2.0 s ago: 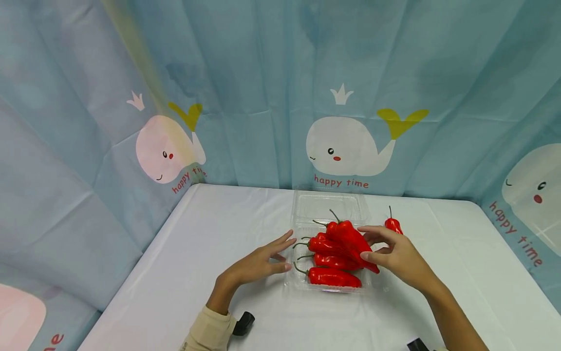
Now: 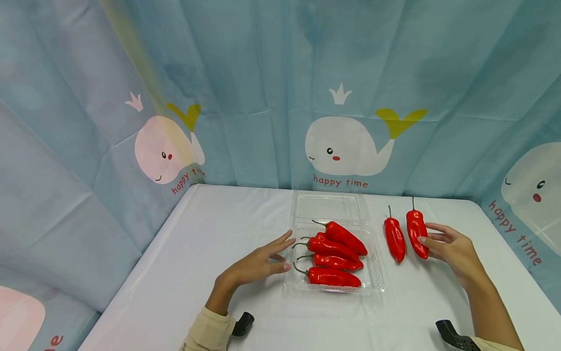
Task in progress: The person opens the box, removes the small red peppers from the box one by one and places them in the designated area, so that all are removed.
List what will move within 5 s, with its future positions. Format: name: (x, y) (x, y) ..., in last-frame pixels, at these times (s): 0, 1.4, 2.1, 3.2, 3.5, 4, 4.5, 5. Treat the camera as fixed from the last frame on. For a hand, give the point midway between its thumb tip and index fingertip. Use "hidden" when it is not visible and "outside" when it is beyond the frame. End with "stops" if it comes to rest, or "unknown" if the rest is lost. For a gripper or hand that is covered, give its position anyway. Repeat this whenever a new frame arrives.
right hand: (421, 231) (423, 240) (424, 233) (398, 221) (382, 226) (362, 236) (351, 243) (344, 249)

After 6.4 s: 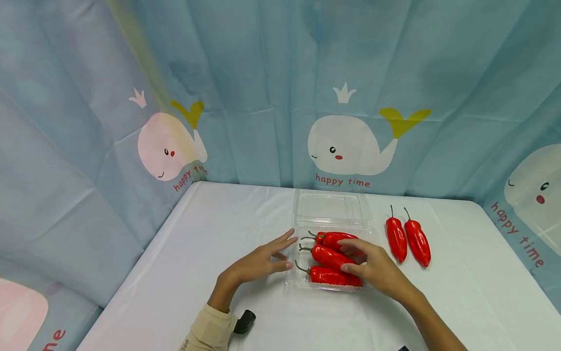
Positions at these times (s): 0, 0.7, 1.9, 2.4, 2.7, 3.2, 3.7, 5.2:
red pepper: (336, 258) (336, 258) (349, 250) (377, 235) (398, 227) (434, 223) (445, 228) (442, 245)
right hand: (335, 259) (334, 263) (348, 251) (378, 233) (401, 224) (438, 219) (450, 224) (447, 240)

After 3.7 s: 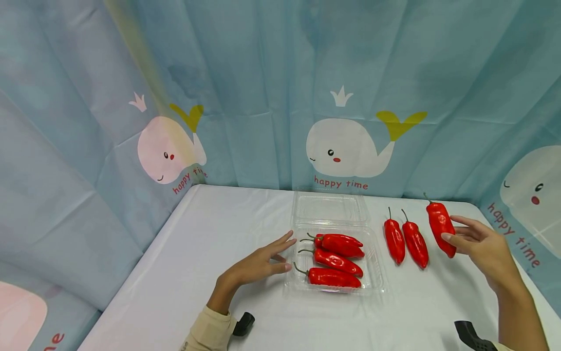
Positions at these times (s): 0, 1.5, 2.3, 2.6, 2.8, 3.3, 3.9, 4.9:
red pepper: (442, 229) (439, 245) stops
right hand: (447, 225) (444, 241) (443, 244) (445, 242) (447, 239) (445, 228) (419, 224) (371, 236)

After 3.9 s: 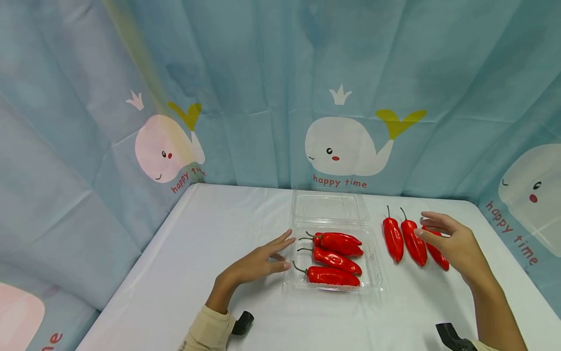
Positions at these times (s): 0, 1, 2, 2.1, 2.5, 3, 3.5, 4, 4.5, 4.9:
right hand: (418, 222) (370, 235) (345, 247) (344, 247) (339, 247) (336, 249) stops

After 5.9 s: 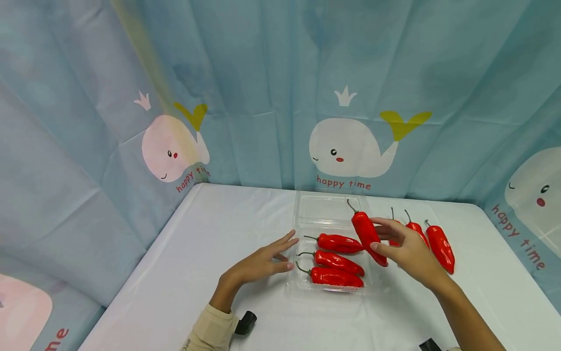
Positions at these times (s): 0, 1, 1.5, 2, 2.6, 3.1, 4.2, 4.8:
red pepper: (369, 237) (423, 231) (444, 236) (457, 241) (466, 247) stops
right hand: (368, 233) (425, 226) (446, 229) (461, 232) (472, 239) (473, 244) (475, 247) (480, 245)

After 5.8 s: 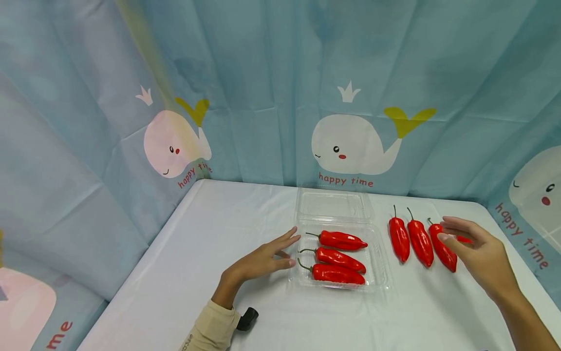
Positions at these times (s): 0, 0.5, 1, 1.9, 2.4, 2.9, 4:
right hand: (441, 228) (413, 232) (387, 240) (349, 258) (337, 266) (331, 266) (326, 270)

